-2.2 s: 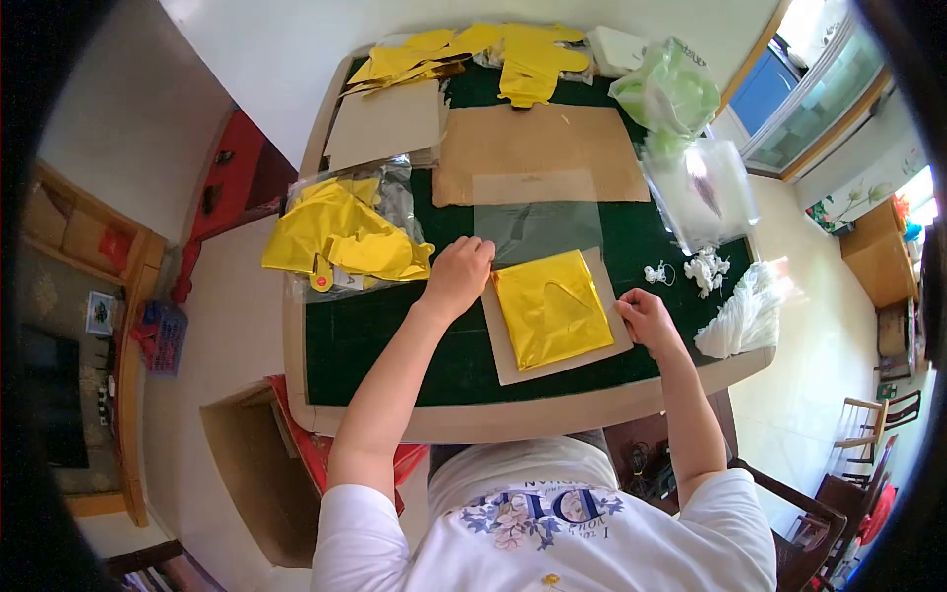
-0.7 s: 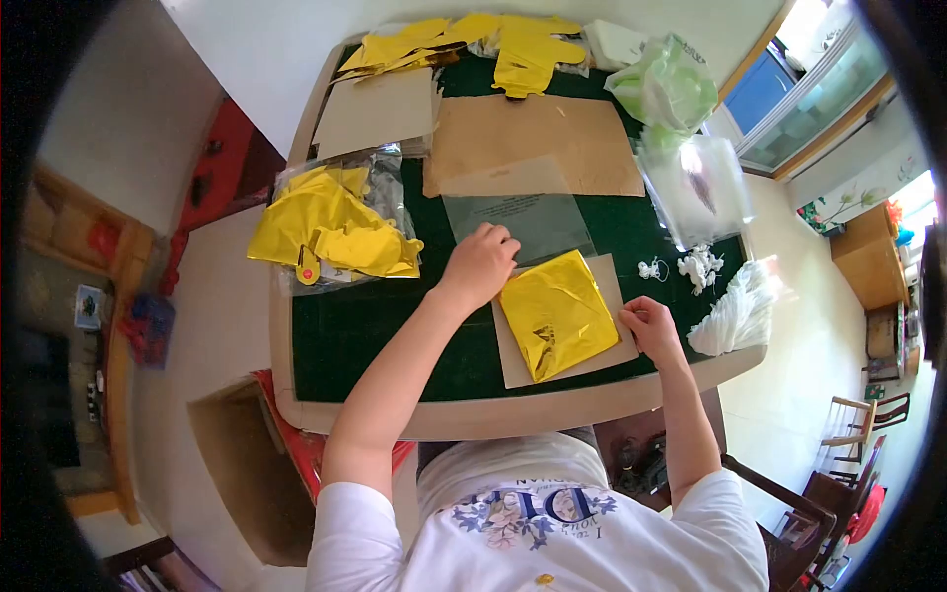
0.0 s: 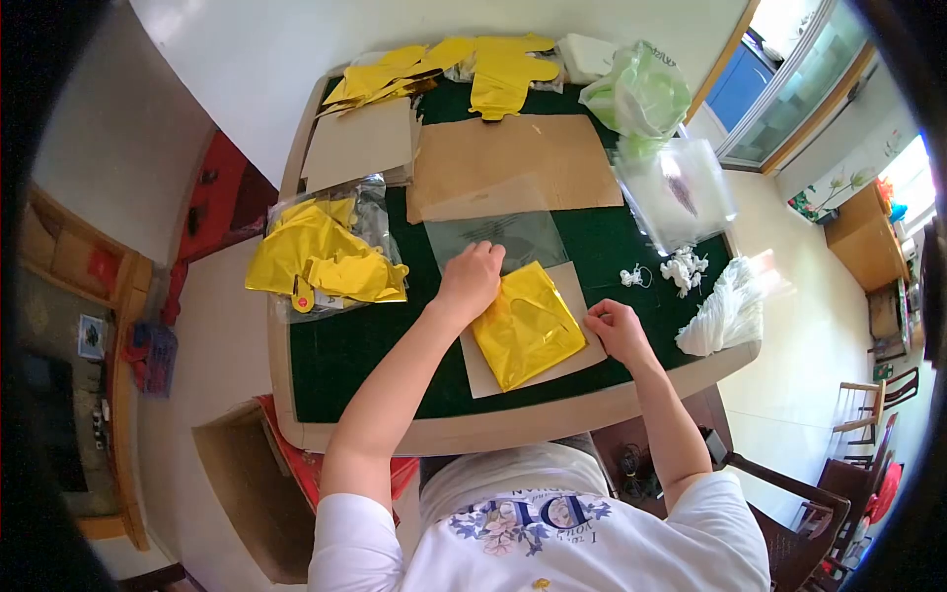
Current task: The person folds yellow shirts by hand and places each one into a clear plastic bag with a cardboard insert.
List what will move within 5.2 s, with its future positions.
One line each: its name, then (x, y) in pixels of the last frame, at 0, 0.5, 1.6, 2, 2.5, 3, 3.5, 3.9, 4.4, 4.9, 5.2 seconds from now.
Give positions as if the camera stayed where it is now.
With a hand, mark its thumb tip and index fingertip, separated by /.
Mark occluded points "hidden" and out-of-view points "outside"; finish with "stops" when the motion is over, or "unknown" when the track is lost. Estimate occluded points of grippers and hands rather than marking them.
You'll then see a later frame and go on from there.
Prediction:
left hand: (492, 268)/(494, 264) (497, 269)/(497, 264) (478, 342)/(475, 336) (461, 340)/(460, 334) (464, 341)/(471, 327) (460, 344)/(473, 329) (462, 341)/(473, 323) (461, 340)/(470, 326) (463, 340)/(475, 325) (470, 317)/(469, 317) (473, 322)/(469, 322)
right hand: (586, 319)/(590, 318) (584, 317)/(588, 311) (579, 330)/(585, 330) (532, 325)/(526, 300) (503, 321)/(490, 291) stops

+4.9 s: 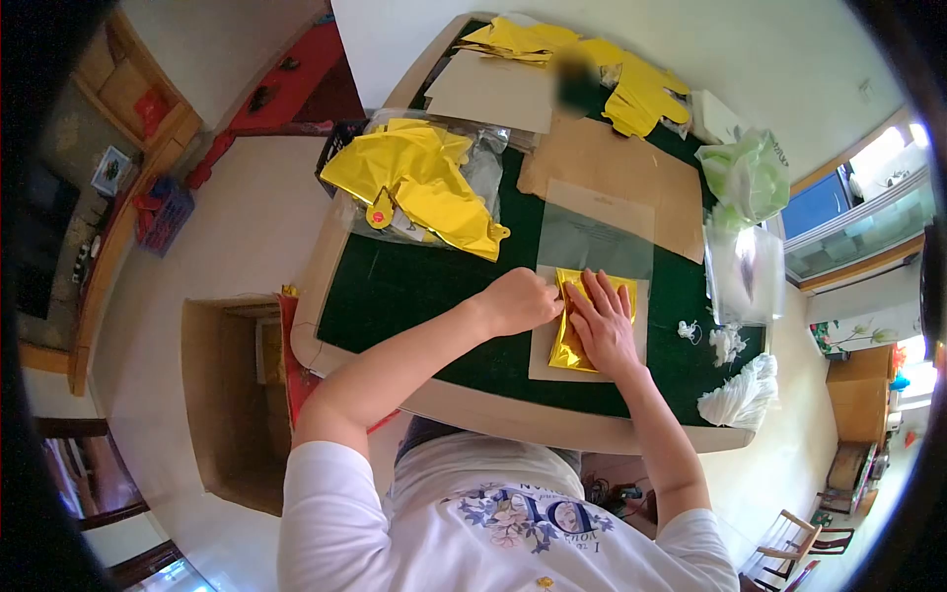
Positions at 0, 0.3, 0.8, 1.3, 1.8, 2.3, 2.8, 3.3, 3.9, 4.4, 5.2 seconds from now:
left hand: (547, 305)/(545, 305) (548, 311)/(544, 310) (548, 308)/(543, 305) (548, 309)/(542, 304) (545, 308)/(541, 305) (557, 306)/(554, 302) (546, 302)/(541, 299) (550, 304)/(546, 300) (560, 307)/(558, 303) (565, 304)/(565, 296) (549, 315)/(547, 309)

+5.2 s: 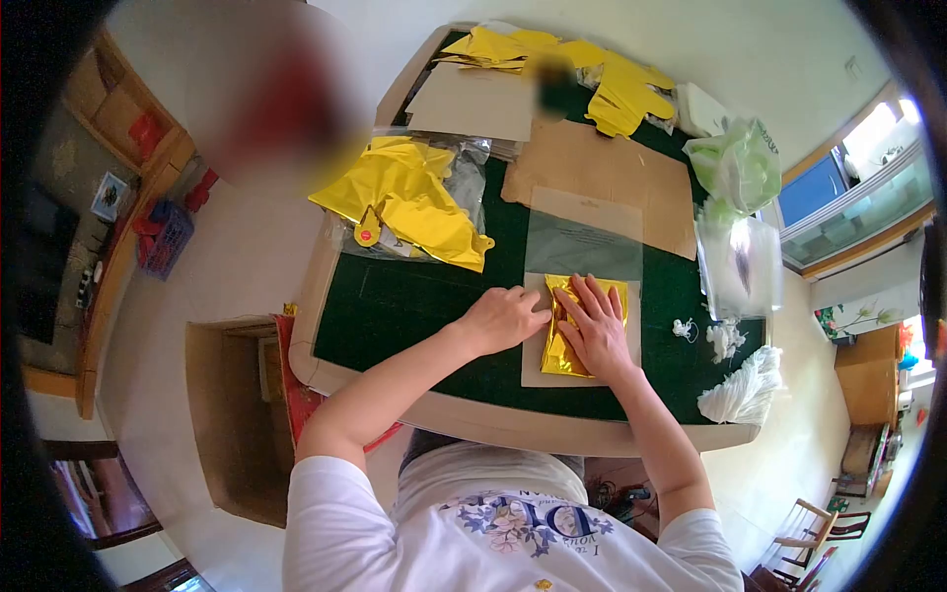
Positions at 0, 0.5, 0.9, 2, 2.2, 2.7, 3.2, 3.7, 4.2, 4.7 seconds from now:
folded yellow foil shirt: (584, 324) (585, 323) (592, 322) (613, 326) (613, 325) (612, 322) (618, 328) (626, 331) (629, 338) (616, 367)
cardboard insert: (582, 332) (582, 332) (582, 332) (582, 332) (582, 332) (582, 332) (582, 332) (582, 332) (597, 336) (603, 362)
left hand: (538, 322)/(536, 317) (532, 309)/(538, 298) (549, 321)/(556, 303) (549, 315)/(552, 300) (541, 318)/(544, 294) (554, 316)/(549, 280) (538, 321)/(533, 280) (541, 347)/(545, 315) (555, 335)/(556, 293) (520, 270)/(511, 249)

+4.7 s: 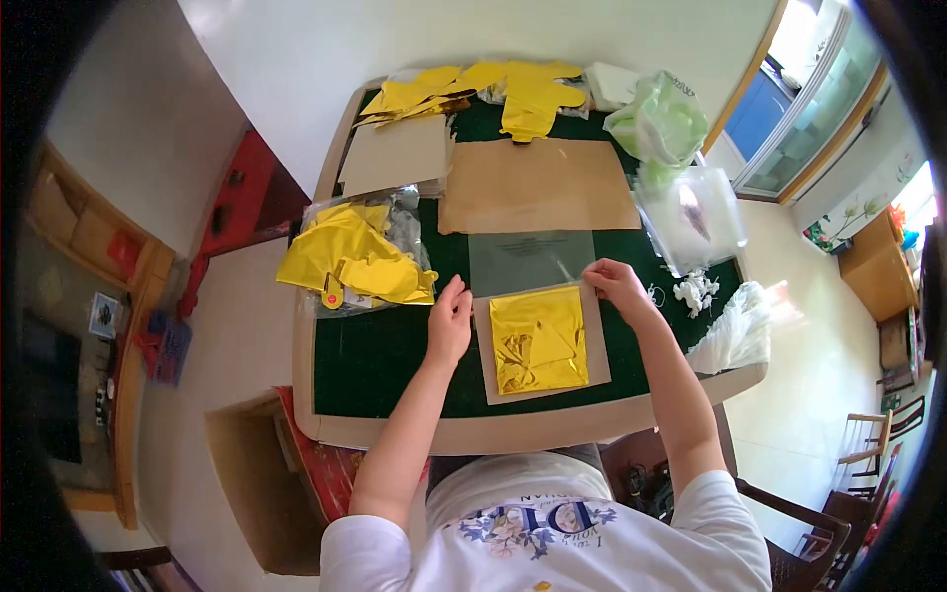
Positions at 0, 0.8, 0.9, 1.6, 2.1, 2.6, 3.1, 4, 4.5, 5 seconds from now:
folded yellow foil shirt: (539, 340) (539, 340) (539, 340) (535, 338) (523, 318) (529, 306) (527, 309) stops
cardboard insert: (540, 342) (540, 342) (540, 342) (533, 336) (522, 316) (528, 311) (526, 315) stops
clear plastic bag with printed text: (533, 255) (535, 318) (537, 330) (535, 338) (524, 322) (527, 320) (525, 322) (526, 325) (530, 320) (533, 322)
left hand: (468, 292)/(458, 275) (479, 343)/(480, 349) (479, 356)/(481, 364) (492, 390)/(476, 351) (490, 383)/(466, 325) (541, 365)/(557, 329) (541, 364)/(553, 339) (527, 361)/(529, 343) (497, 298)/(481, 263) (497, 321)/(493, 297)
right hand: (585, 275)/(583, 277) (593, 334)/(592, 332) (595, 348)/(593, 345) (593, 376)/(601, 332) (586, 368)/(592, 338) (546, 418)/(536, 393) (545, 418)/(537, 396) (563, 319)/(558, 293) (562, 296)/(558, 273) (678, 254)/(679, 254)

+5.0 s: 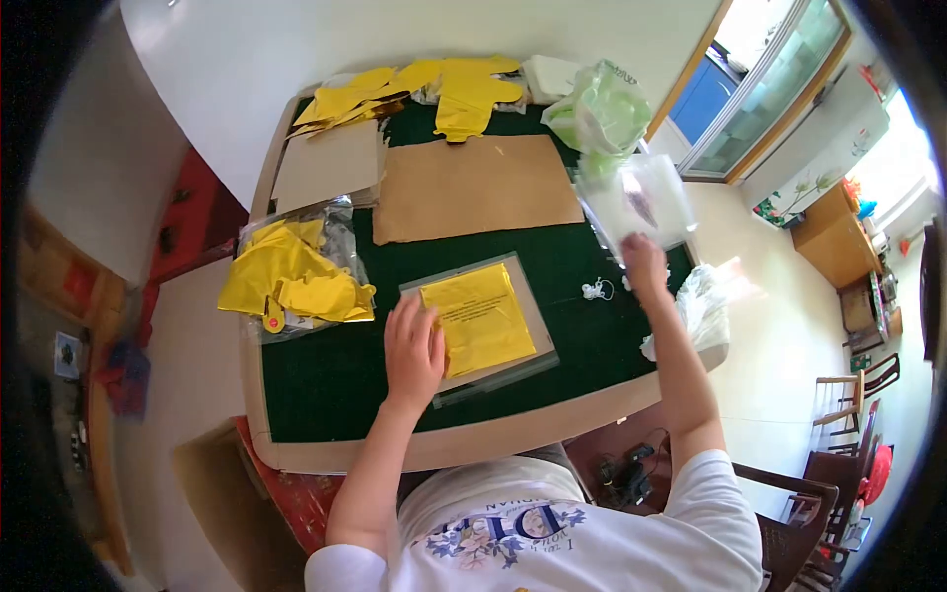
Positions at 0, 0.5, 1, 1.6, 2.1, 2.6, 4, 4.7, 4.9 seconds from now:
clear plastic bag with printed text: (478, 329) (477, 329) (477, 329) (476, 330) (475, 331) (474, 332) (465, 330) (454, 327) (456, 324)
small clear plastic straw: hidden hidden (580, 305) (535, 354) (528, 357) (524, 360) hidden hidden hidden
left hand: (439, 331)/(433, 308) (428, 358)/(429, 348) (525, 408)/(531, 393) (529, 402)/(532, 382) (523, 399)/(523, 385) (520, 402)/(523, 390) (514, 395)/(514, 385) (528, 368)/(533, 357) (528, 365)/(531, 354)
right hand: (625, 244)/(625, 245) (654, 247)/(651, 246) (598, 324)/(596, 313) (560, 365)/(553, 354) (557, 380)/(544, 369) (531, 366)/(536, 349) (547, 357)/(553, 356) (532, 353)/(539, 338) (533, 350)/(542, 335)

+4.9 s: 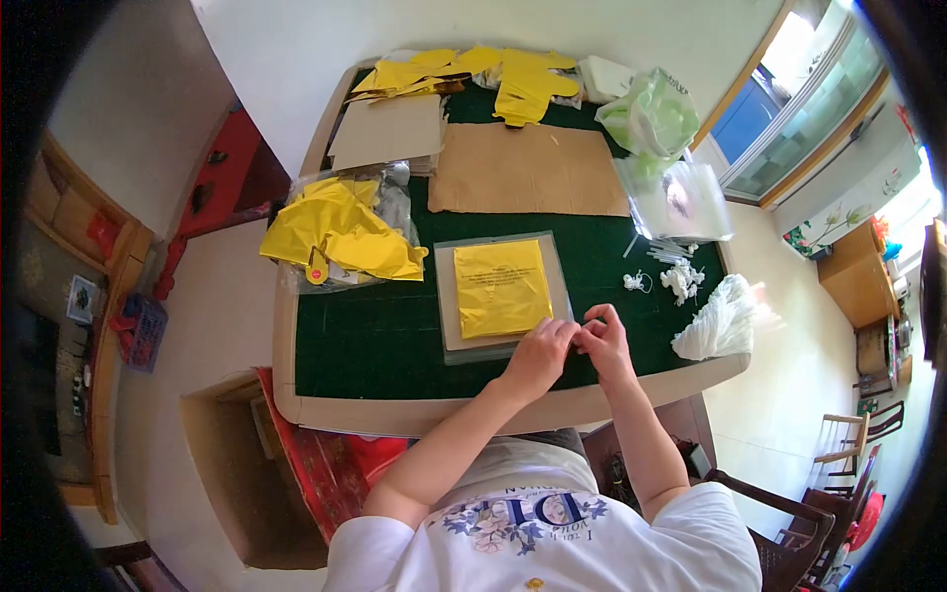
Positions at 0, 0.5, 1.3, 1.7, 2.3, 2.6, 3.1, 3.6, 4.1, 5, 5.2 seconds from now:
left hand: (569, 341)/(575, 330) (536, 335)/(536, 321) (537, 392)/(530, 363) (537, 393)/(530, 364) (536, 390)/(530, 363) (536, 390)/(532, 362) (536, 389)/(534, 362) (536, 389)/(534, 362) (527, 375)/(525, 356) (517, 330)/(525, 303) (533, 356)/(540, 326)
right hand: (574, 329)/(583, 316) (570, 332)/(583, 319) (532, 344)/(535, 339) (519, 338)/(522, 332) (558, 234)/(559, 223) (552, 239)/(555, 238) (526, 221)/(529, 214) (474, 238)/(480, 239) (538, 378)/(533, 363) (530, 387)/(519, 366) (585, 333)/(587, 324)

